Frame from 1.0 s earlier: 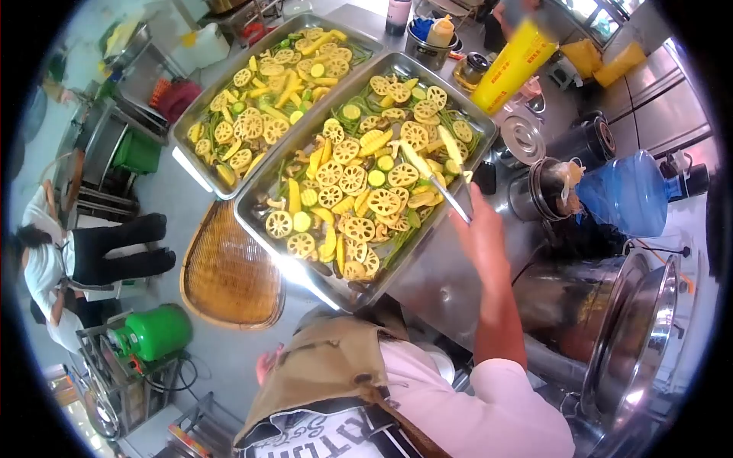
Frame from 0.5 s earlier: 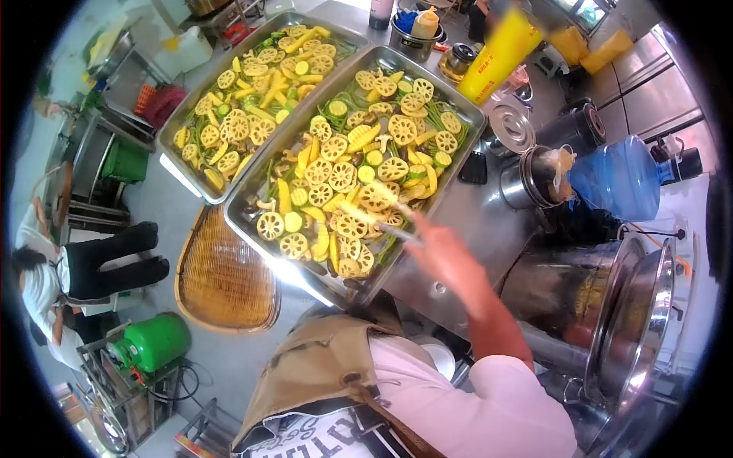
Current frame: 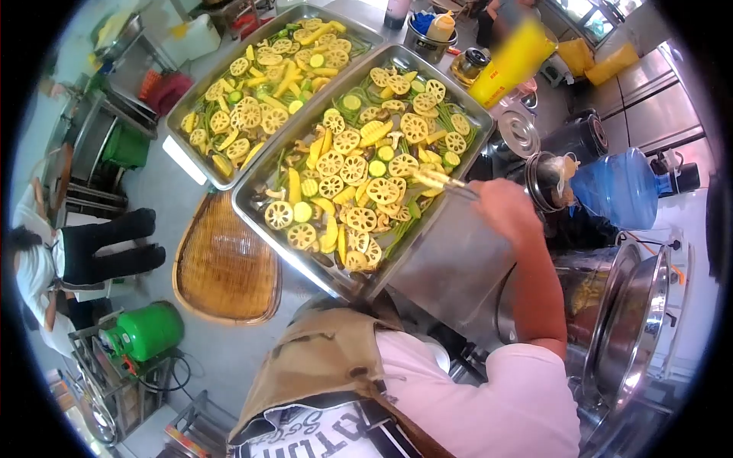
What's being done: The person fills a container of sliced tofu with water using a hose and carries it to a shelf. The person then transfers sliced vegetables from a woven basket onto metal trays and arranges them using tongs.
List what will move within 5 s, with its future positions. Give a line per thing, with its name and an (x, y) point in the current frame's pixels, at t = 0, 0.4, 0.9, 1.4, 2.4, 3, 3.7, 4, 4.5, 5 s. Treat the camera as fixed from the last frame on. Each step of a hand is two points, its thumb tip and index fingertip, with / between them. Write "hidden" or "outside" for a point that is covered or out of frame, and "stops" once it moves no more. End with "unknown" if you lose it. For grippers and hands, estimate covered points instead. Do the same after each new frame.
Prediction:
metal tongs with cream tips: (447, 184) (453, 172) (409, 188) (375, 123) (370, 231) (435, 130) (383, 144) (392, 141) (386, 125) (382, 238)
left hand: (260, 364)/(260, 360) (268, 361)/(265, 357) (278, 355)/(274, 351) (280, 361)/(275, 358) (258, 355)/(256, 348) (260, 361)/(260, 358) (270, 368)/(267, 363) (273, 366)/(272, 362) (266, 363)/(266, 359) (274, 360)/(270, 362)
right hand: (478, 207)/(480, 195) (483, 194)/(484, 186) (442, 213)/(441, 197) (405, 152)/(404, 142) (404, 264)/(406, 244) (445, 155)/(456, 146) (402, 173)/(412, 152) (409, 168)/(420, 146) (403, 147)/(412, 134) (398, 275)/(420, 239)

